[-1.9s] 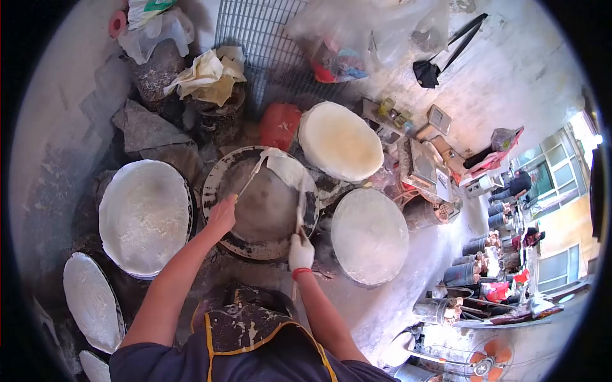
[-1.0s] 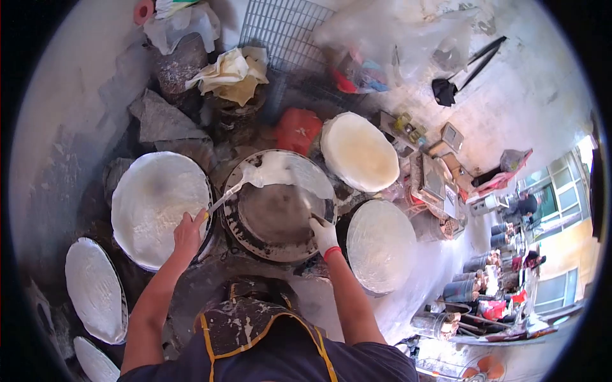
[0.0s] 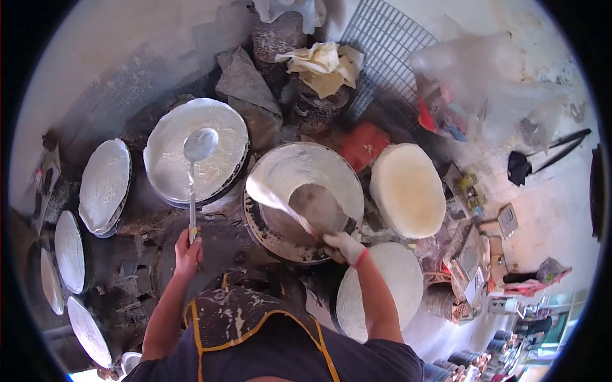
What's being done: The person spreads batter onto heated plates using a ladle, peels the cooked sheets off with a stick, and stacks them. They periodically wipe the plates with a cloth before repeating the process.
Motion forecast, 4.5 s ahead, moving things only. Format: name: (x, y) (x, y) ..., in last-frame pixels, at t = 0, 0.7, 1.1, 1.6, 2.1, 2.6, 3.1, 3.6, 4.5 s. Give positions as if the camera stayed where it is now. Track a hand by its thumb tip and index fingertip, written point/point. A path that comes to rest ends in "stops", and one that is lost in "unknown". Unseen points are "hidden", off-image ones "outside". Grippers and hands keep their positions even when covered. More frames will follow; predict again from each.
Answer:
metal ladle with yellow handle: (192, 191) (176, 252) (171, 255) (134, 258) (134, 269) (167, 289) (209, 307) (200, 293) (193, 277)
long flat spreading stick with wooden handle: (311, 229) (335, 221) (307, 249) (234, 258) (251, 272) (295, 285) (325, 273) (346, 239) (312, 263)
left hand: (199, 240)/(199, 230) (191, 283)/(192, 277) (180, 286)/(182, 279) (135, 286)/(138, 281) (134, 294)/(135, 292) (167, 311)/(170, 308) (208, 330)/(213, 328) (195, 316)/(200, 314) (190, 300)/(193, 297)
right hand: (328, 228)/(326, 234) (340, 224)/(341, 232) (326, 261)/(325, 265) (230, 261)/(228, 259) (246, 267)/(248, 263) (287, 294)/(289, 289) (321, 288)/(323, 282) (340, 251)/(349, 243) (311, 268)/(313, 259)

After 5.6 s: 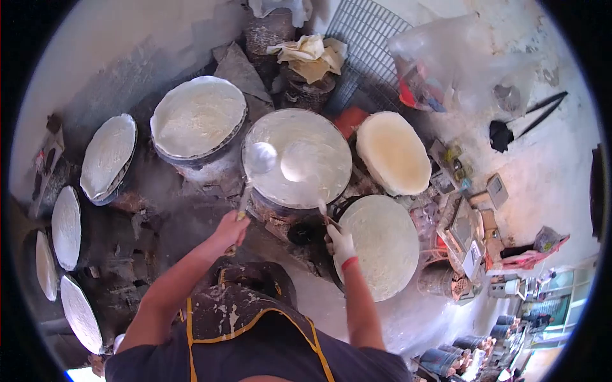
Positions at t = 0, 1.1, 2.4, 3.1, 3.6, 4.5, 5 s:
metal ladle with yellow handle: (246, 196) (109, 209) (78, 196) (80, 193) (80, 202) (194, 169) (194, 187)
long flat spreading stick with wooden handle: (328, 222) (182, 162) (218, 111) (143, 122) (168, 74) (406, 200) (379, 170)
round white cooked batter sheet: (108, 157) (108, 157) (175, 107) (182, 109) (186, 103) (394, 150) (389, 149)
left hand: (248, 220)/(243, 225) (119, 232)/(120, 229) (78, 212)/(80, 209) (80, 211)/(83, 208) (82, 219)/(84, 217) (188, 191)/(193, 189) (197, 213)/(200, 210)
right hand: (331, 224)/(325, 222) (176, 181)/(178, 182) (204, 114)/(212, 111) (139, 132)/(151, 118) (170, 89)/(177, 90) (419, 179)/(417, 182) (409, 195)/(415, 189)

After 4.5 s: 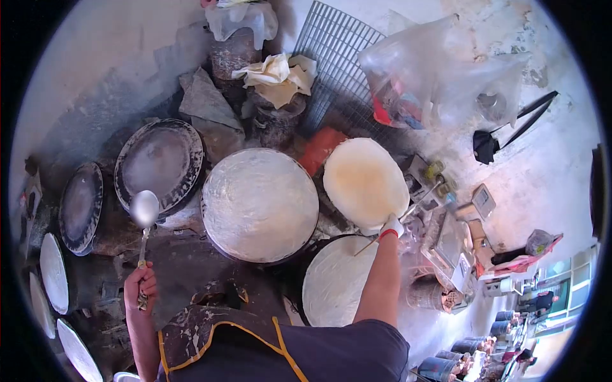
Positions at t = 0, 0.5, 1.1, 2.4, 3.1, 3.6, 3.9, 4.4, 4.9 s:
metal ladle with yellow handle: (144, 244) (146, 263) (121, 333) outside hidden (78, 284) (88, 196) (151, 155) (135, 143)
long flat spreading stick with wooden handle: (381, 235) (346, 212) (275, 167) outside outside (144, 268) (145, 211) (172, 197) (159, 176)
left hand: (142, 266)/(147, 263) (153, 288)/(156, 284) (132, 346)/(137, 344) outside outside (88, 297)/(86, 303) (93, 224)/(93, 223) (141, 181)/(142, 174) (123, 167)/(123, 162)
right hand: (394, 212)/(392, 215) (386, 224)/(393, 217) (272, 182)/(283, 167) outside outside (151, 274)/(146, 265) (148, 223)/(151, 214) (165, 203)/(175, 197) (155, 183)/(163, 181)

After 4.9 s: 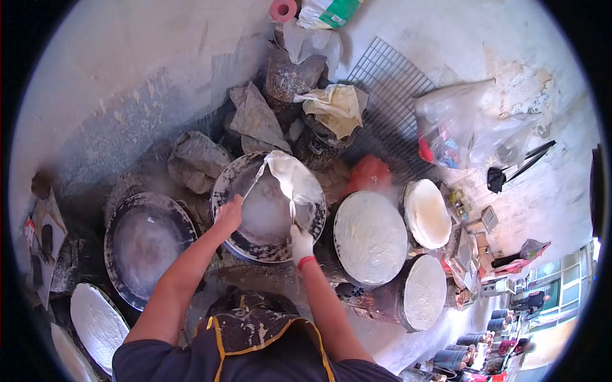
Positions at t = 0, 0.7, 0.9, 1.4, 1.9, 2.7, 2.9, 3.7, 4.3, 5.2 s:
metal ladle with yellow handle: (254, 181) (214, 193) (203, 212) (202, 223) (185, 238) (240, 266) (250, 276) (244, 279) (164, 324) (219, 351)
long flat spreading stick with wooden handle: (295, 222) (285, 219) (300, 208) (280, 208) (297, 207) (311, 206) (294, 223) (326, 249) (240, 282) (310, 260)
left hand: (237, 209)/(235, 203) (187, 231)/(196, 208) (179, 248)/(186, 226) (195, 268)/(190, 252) (211, 274)/(210, 272) (253, 305)/(241, 300) (264, 317)/(252, 311) (250, 316)/(240, 307) (191, 362)/(184, 348) (245, 375)/(242, 369)
right hand: (295, 230)/(295, 226) (289, 219)/(286, 219) (297, 218)/(294, 216) (281, 215)/(279, 216) (301, 206)/(296, 207) (314, 207)/(309, 210) (303, 218)/(300, 221) (327, 257)/(326, 265) (241, 285)/(240, 284) (313, 272)/(312, 271)

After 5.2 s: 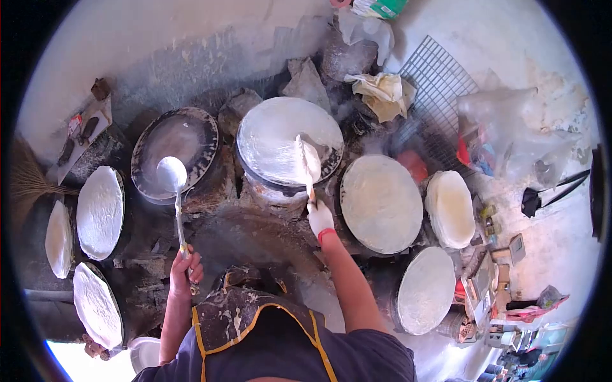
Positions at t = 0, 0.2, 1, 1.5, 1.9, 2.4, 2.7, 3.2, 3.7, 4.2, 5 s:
metal ladle with yellow handle: (179, 215) (207, 215) (210, 206) (222, 202) (247, 205) (261, 171) (275, 163) (250, 173) (175, 128) (159, 132) (133, 144)
long flat spreading stick with wooden handle: (311, 193) (312, 199) (317, 181) (335, 177) (327, 173) (332, 190) (309, 195) (309, 187) (245, 161) (199, 157) (187, 156)
left hand: (188, 255)/(190, 249) (215, 257)/(218, 251) (210, 243)/(211, 237) (219, 236)/(221, 230) (245, 234)/(246, 231) (268, 196)/(264, 197) (280, 183)/(278, 186) (250, 189)/(253, 192) (182, 159)/(180, 157) (151, 159)/(152, 151) (127, 178)/(124, 158)
right hand: (309, 204)/(310, 207) (316, 210)/(318, 210) (315, 176)/(321, 168) (329, 176)/(328, 172) (328, 169)/(327, 165) (334, 191)/(329, 198) (313, 195)/(309, 198) (311, 189)/(309, 183) (245, 169)/(243, 168) (196, 154)/(198, 151) (181, 151)/(186, 149)

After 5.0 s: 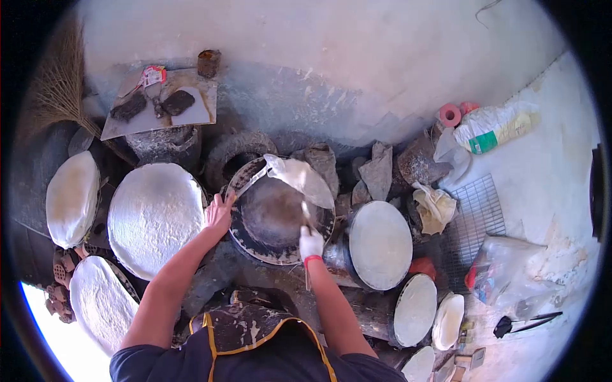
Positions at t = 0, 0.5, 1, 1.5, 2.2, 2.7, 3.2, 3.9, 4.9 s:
metal ladle with yellow handle: (251, 182) (226, 205) (216, 233) (186, 270) (205, 335) (207, 342) (177, 355) (179, 362) (268, 340)
long flat spreading stick with wooden handle: (308, 232) (292, 213) (318, 206) (293, 207) (316, 229) (323, 226) (250, 293) (268, 295) (326, 283)
left hand: (225, 216)/(231, 192) (199, 241)/(208, 219) (203, 280)/(202, 262) (223, 302)/(219, 298) (236, 344)/(233, 342) (236, 356)/(230, 350) (199, 378)/(198, 373) outside/(198, 381) (289, 364)/(283, 356)
right hand: (305, 225)/(306, 222) (298, 220)/(296, 218) (312, 212)/(308, 210) (308, 205)/(309, 212) (327, 221)/(326, 226) (332, 229)/(327, 231) (255, 292)/(254, 294) (270, 293)/(270, 295) (336, 287)/(335, 284)

